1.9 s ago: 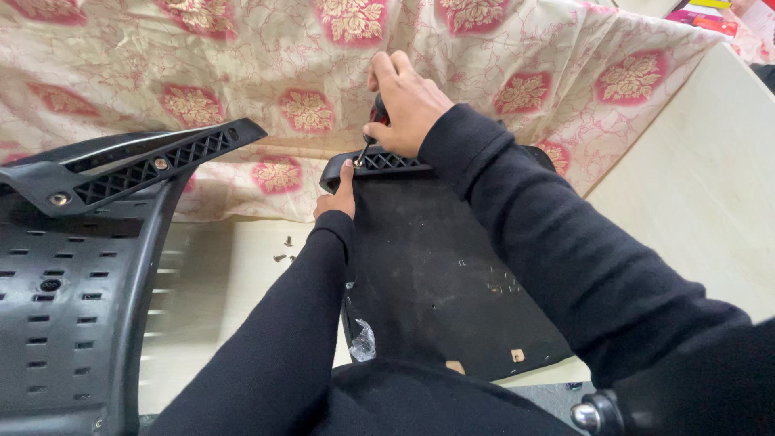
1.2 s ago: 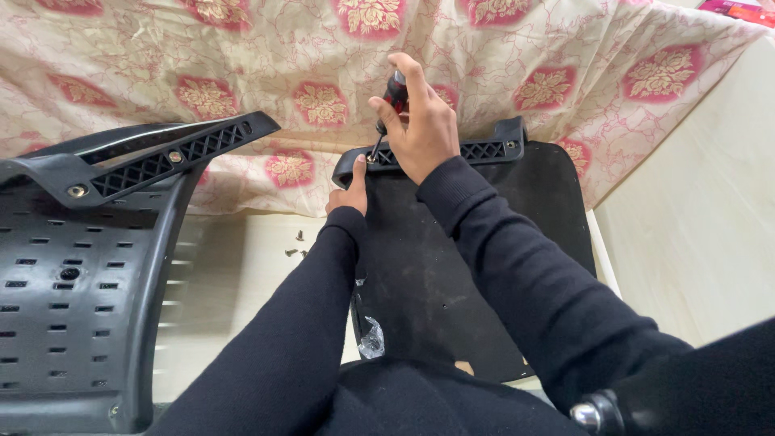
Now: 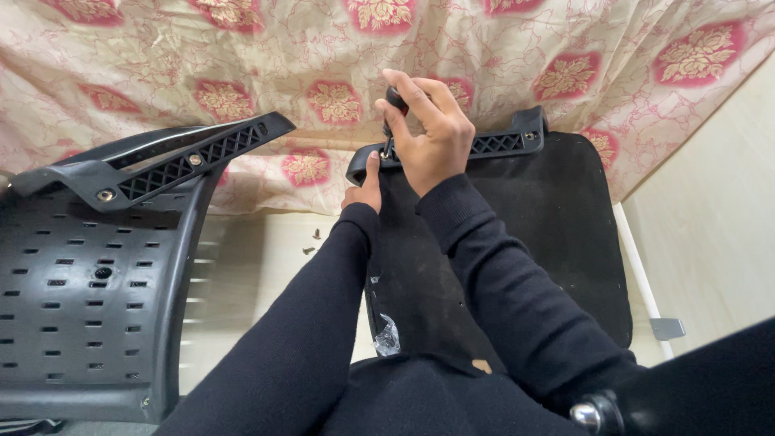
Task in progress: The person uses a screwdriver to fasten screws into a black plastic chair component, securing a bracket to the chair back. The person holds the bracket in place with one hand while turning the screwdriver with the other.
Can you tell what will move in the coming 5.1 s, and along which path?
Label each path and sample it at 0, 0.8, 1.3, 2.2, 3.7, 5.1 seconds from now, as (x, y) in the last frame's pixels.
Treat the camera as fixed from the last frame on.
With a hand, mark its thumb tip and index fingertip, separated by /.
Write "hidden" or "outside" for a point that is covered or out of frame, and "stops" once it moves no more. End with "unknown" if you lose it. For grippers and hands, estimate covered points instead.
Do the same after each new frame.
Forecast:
left hand: (376, 155)/(356, 194) (374, 155)/(356, 193) (375, 153)/(355, 194) (378, 155)/(353, 187) (394, 157)/(357, 190) (394, 155)/(359, 188)
right hand: (385, 105)/(391, 71) (371, 110)/(373, 65) (368, 105)/(382, 61) (392, 102)/(420, 95) (400, 115)/(407, 83) (378, 100)/(415, 76)

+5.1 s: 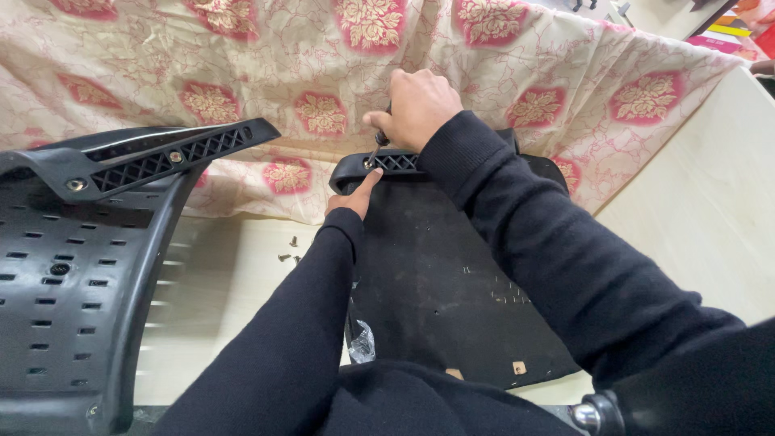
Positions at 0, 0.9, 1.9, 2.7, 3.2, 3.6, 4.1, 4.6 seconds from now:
left hand: (380, 172)/(343, 203) (378, 171)/(343, 202) (379, 173)/(341, 202) (379, 175)/(343, 204) (379, 176)/(339, 207) (418, 262)/(374, 196) (431, 312)/(411, 219) (428, 312)/(410, 219)
right hand: (368, 118)/(404, 99) (398, 123)/(402, 114) (374, 118)/(402, 114) (362, 129)/(390, 104) (374, 136)/(392, 122) (377, 133)/(394, 121) (374, 137)/(389, 118) (385, 137)/(375, 117)

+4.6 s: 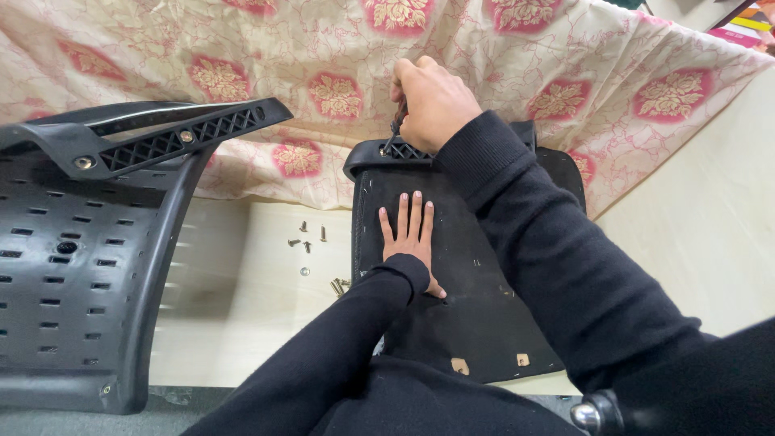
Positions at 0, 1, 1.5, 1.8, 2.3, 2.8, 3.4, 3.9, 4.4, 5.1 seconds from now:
screwdriver with black and red handle: (398, 119) (401, 129) (392, 128) (392, 127) (399, 121) (405, 132) (404, 131) (399, 135) (409, 125) hidden
small metal screw: (385, 150) (384, 154) (385, 155) (387, 155) (385, 155) (387, 157) (387, 158) (392, 157) (398, 156) (401, 156)
left hand: (440, 296)/(426, 202) (440, 297)/(426, 203) (442, 297)/(425, 205) (442, 298)/(424, 209) (443, 298)/(425, 205) (441, 299)/(426, 205) (444, 300)/(426, 207) (440, 303)/(429, 206) (366, 174)/(340, 198) (363, 156)/(347, 189)
right hand: (410, 116)/(400, 93) (406, 128)/(412, 106) (396, 125)/(413, 106) (387, 130)/(407, 101) (407, 120)/(410, 102) (416, 127)/(422, 109) (415, 129)/(420, 114) (403, 135)/(419, 112) (414, 128)/(425, 118) (406, 132)/(418, 115)

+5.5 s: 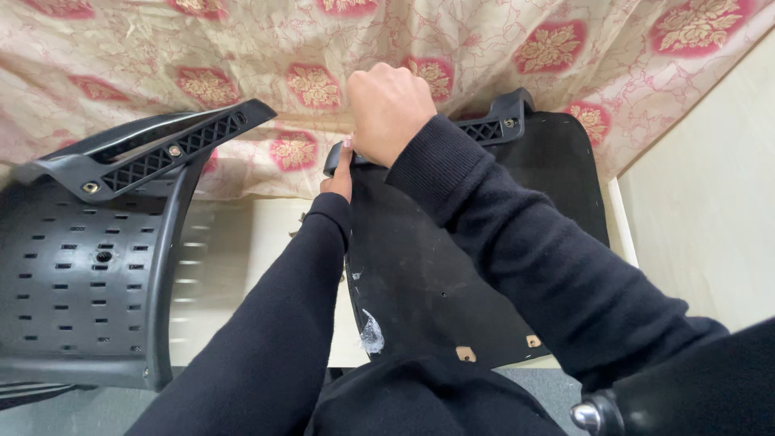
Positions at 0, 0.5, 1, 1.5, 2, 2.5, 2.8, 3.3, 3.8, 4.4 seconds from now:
screwdriver with black and red handle: hidden hidden (363, 124) (360, 124) (357, 123) (351, 136) (351, 136) (350, 137) (354, 134) (359, 130)
right hand: (354, 131)/(367, 107) (353, 133)/(372, 125) (370, 125)/(369, 108) (348, 122)/(378, 110) (366, 120)/(365, 94) (356, 129)/(374, 116) (336, 126)/(366, 116) (353, 138)/(356, 121) (353, 142)/(369, 127) (363, 135)/(362, 117)

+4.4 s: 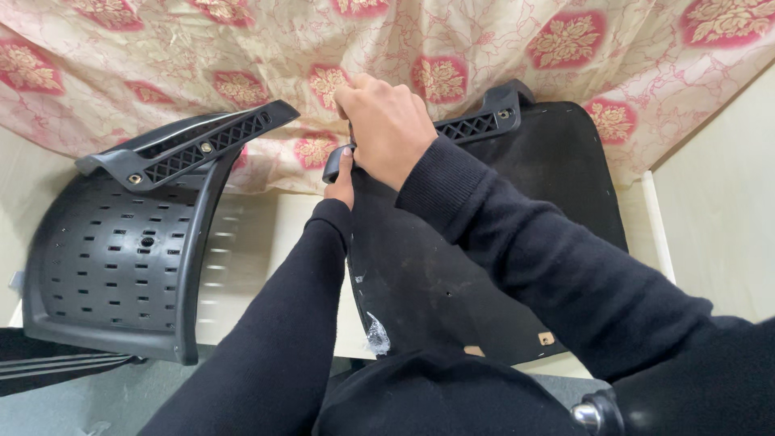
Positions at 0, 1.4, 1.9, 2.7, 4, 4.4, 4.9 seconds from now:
screwdriver with black and red handle: (352, 128) (345, 130) (340, 124) (332, 116) (336, 127) (339, 127) (329, 124)
right hand: (356, 134)/(355, 116) (352, 116)/(356, 106) (337, 112)/(347, 105) (335, 111)/(343, 100) (341, 119)/(347, 109) (338, 124)/(357, 114) (328, 143)/(328, 97)

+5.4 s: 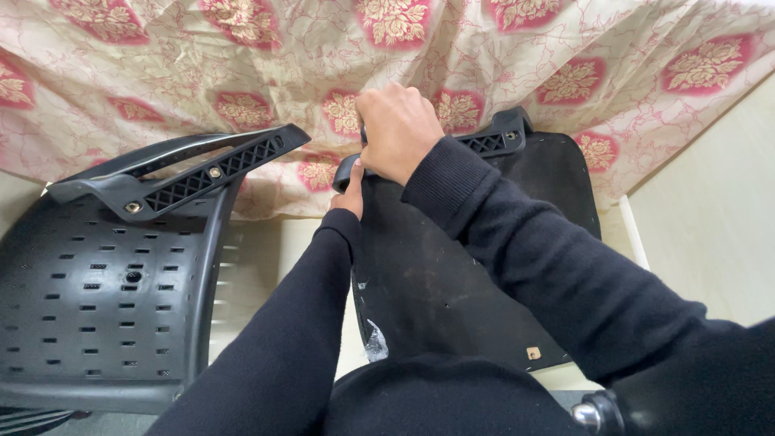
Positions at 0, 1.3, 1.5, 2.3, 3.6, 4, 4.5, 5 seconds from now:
right hand: (369, 144)/(375, 125) (371, 134)/(377, 124) (366, 141)/(373, 132) (364, 143)/(356, 110) (388, 134)/(387, 118) (372, 141)/(390, 128) (383, 128)/(376, 107) (359, 124)/(391, 112)

